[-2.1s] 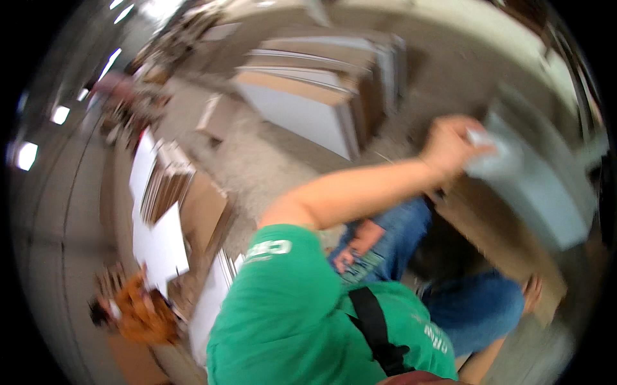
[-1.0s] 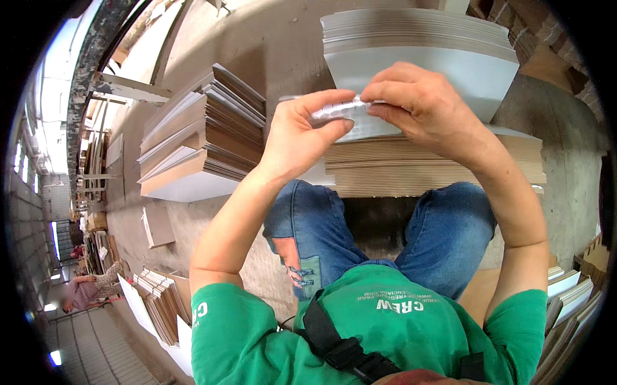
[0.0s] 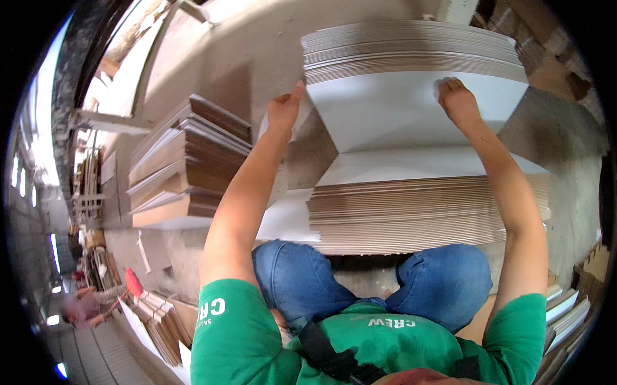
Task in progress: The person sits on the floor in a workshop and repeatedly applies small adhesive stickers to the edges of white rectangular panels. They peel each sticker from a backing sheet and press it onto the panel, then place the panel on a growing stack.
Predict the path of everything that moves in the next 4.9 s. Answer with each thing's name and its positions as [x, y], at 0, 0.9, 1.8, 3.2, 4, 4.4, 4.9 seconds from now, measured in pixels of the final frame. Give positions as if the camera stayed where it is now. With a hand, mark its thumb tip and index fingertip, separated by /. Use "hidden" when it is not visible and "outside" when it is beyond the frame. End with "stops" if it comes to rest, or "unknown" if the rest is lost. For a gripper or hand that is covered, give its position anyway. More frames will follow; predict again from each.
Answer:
sheet of small round stickers: [287, 117] [311, 116] [300, 139] [285, 99] [365, 209] [362, 202] [331, 155]
white rectangular panel: hidden [414, 96] [411, 118] hidden hidden hidden hidden
left hand: [299, 90]/[293, 99] [311, 82]/[304, 92] [309, 95]/[301, 100] [282, 106]/[279, 100] [355, 212]/[351, 169] [355, 204]/[352, 164] [311, 136]/[313, 119]
right hand: [445, 96]/[444, 92] [459, 81]/[459, 71] [492, 76]/[499, 82] [462, 96]/[462, 86] [428, 199]/[427, 187] [424, 190]/[423, 181] [414, 125]/[411, 118]

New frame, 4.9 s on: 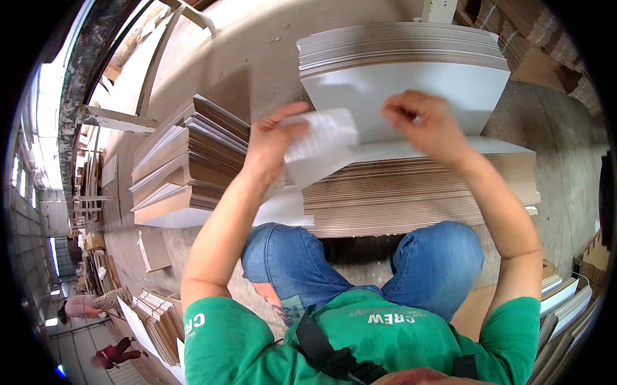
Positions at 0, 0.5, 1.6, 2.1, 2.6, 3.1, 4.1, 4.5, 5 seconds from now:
sheet of small round stickers: [322, 142] [295, 95] [304, 109] [363, 127] [368, 150] [366, 151] [348, 168] [345, 156] [246, 88]
white rectangular panel: [400, 91] [401, 100] [466, 122] stops
left hand: [304, 126]/[305, 111] [305, 79]/[300, 91] [302, 121]/[302, 113] [359, 152]/[357, 122] [352, 143]/[353, 134] [339, 139]/[346, 131] [343, 155]/[354, 133] [330, 155]/[343, 127] [270, 93]/[265, 89]
right hand: [395, 111]/[392, 106] [436, 85]/[438, 79] [460, 71]/[468, 83] [388, 142]/[385, 113] [385, 138]/[384, 131] [401, 123]/[397, 124] [350, 154]/[349, 145] [352, 149]/[346, 139] [420, 89]/[421, 86]

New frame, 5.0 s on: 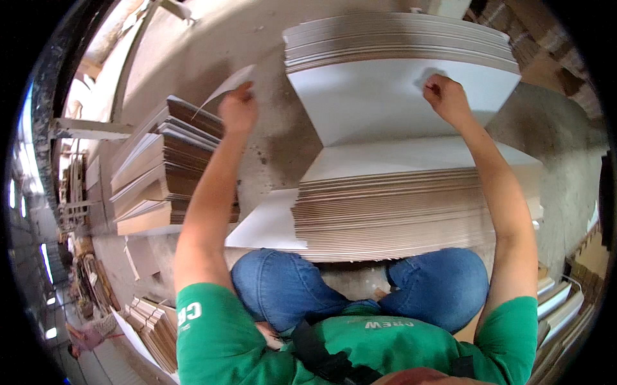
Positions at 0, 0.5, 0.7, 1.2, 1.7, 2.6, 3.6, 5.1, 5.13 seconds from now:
sheet of small round stickers: [229, 85] [297, 100] [296, 105] [296, 119] [299, 117] [296, 100] [395, 193] [262, 100] [263, 98]
white rectangular panel: [395, 100] [404, 95] [425, 141] [425, 141] hidden hidden hidden hidden hidden
white rectangular panel: hidden hidden [401, 95] [396, 99] [413, 156] hidden hidden hidden hidden
white rectangular panel: hidden hidden hidden hidden [400, 95] [409, 157] hidden hidden hidden
white rectangular panel: hidden hidden hidden hidden hidden [402, 94] [405, 155] stops
white rectangular panel: hidden hidden hidden hidden hidden hidden [449, 114] [401, 96] [402, 94]
left hand: [257, 90]/[252, 85] [300, 78]/[297, 82] [303, 89]/[303, 81] [295, 81]/[294, 85] [299, 70]/[294, 84] [297, 71]/[293, 85] [397, 192]/[397, 154] [296, 67]/[296, 83] [297, 66]/[297, 83]
right hand: [428, 91]/[429, 87] [459, 75]/[465, 78] [461, 74]/[464, 69] [481, 74]/[487, 76] [450, 80]/[452, 66] [470, 74]/[483, 73] [442, 190]/[438, 179] [456, 81]/[463, 81] [457, 80]/[465, 80]

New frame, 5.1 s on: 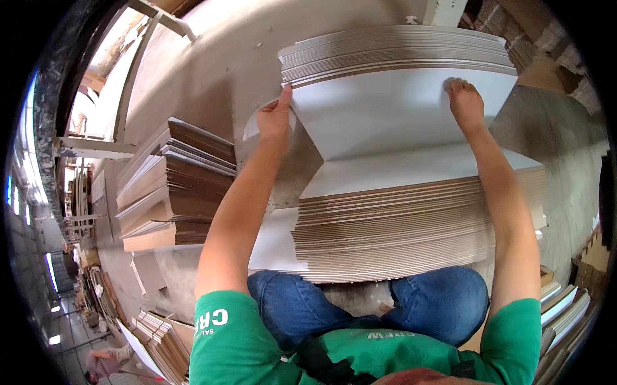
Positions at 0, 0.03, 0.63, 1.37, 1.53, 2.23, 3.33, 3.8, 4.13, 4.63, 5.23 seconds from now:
sheet of small round stickers: [256, 123] [258, 122] [290, 116] [287, 117] [287, 117] hidden [311, 218] [315, 189] [248, 104] [267, 109] [290, 116]
white rectangular panel: [395, 111] [397, 108] [407, 167] hidden hidden hidden hidden hidden hidden hidden hidden
white rectangular panel: hidden hidden [396, 105] [406, 167] [406, 167] hidden hidden hidden hidden hidden hidden
white rectangular panel: hidden hidden hidden [393, 103] [394, 104] [408, 164] hidden hidden hidden hidden hidden
white rectangular panel: hidden hidden hidden hidden hidden [399, 103] [490, 180] [490, 180] [490, 180] [490, 180] hidden
white rectangular panel: hidden hidden hidden hidden hidden hidden [404, 109] [404, 109] [404, 109] [399, 100] [406, 161]
left hand: [289, 89]/[289, 104] [289, 88]/[291, 104] [290, 88]/[288, 102] [289, 90]/[284, 102] [287, 91]/[286, 99] [289, 88]/[288, 101] [296, 221]/[294, 195] [288, 181]/[286, 160] [275, 94]/[269, 98] [287, 90]/[279, 101] [294, 85]/[285, 98]
right hand: [450, 90]/[457, 90] [452, 89]/[459, 88] [449, 86]/[451, 79] [448, 81]/[453, 75] [469, 78]/[478, 76] [464, 74]/[476, 69] [368, 201]/[363, 191] [371, 174]/[368, 164] [429, 90]/[430, 86] [465, 73]/[472, 67] [447, 120]/[443, 106]

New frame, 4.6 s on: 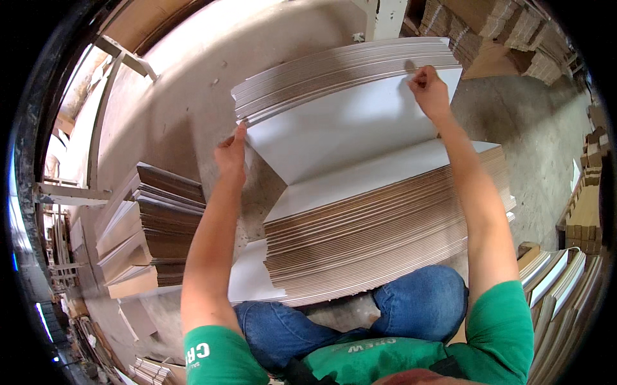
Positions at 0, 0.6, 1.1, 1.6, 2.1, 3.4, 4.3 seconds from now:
sheet of small round stickers: [227, 148] [249, 152] [208, 147] [284, 185] [335, 238] [339, 255] [328, 252]
white rectangular panel: [347, 122] [365, 178] [365, 178] hidden hidden hidden hidden
white rectangular panel: hidden [345, 122] [348, 125] [367, 174] stops
left hand: [244, 128]/[238, 138] [249, 122]/[243, 134] [246, 131]/[240, 138] [277, 213]/[276, 196] [337, 284]/[322, 234] [296, 246]/[302, 222] [308, 238]/[310, 211]
right hand: [411, 81]/[418, 75] [400, 130]/[394, 118] [412, 83]/[425, 81] [393, 167]/[389, 140] [377, 265]/[373, 216] [387, 216]/[375, 198] [352, 217]/[343, 183]

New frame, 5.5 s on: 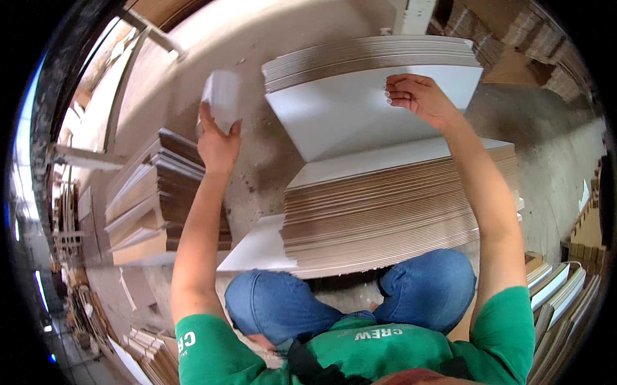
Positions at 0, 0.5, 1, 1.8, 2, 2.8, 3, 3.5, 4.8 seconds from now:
sheet of small round stickers: [222, 94] [261, 99] [258, 95] [253, 100] [254, 99] [256, 101] [256, 97] [284, 174] [263, 147]
white rectangular panel: hidden hidden hidden [362, 105] [367, 106] [381, 159] [381, 159] hidden hidden
white rectangular panel: hidden hidden hidden hidden hidden [364, 105] [365, 104] [371, 163] [371, 163]
left hand: [239, 122]/[207, 105] [281, 101]/[263, 106] [275, 99]/[253, 106] [265, 104]/[241, 110] [275, 95]/[243, 107] [273, 95]/[244, 108] [272, 98]/[245, 108] [268, 181]/[256, 164] [243, 142]/[245, 127]
right hand: [397, 82]/[389, 81] [406, 86]/[411, 81] [436, 70]/[437, 65] [429, 65]/[435, 63] [413, 78]/[413, 71] [412, 76]/[412, 70] [425, 71]/[432, 67] [391, 127]/[393, 120] [343, 107]/[340, 110]

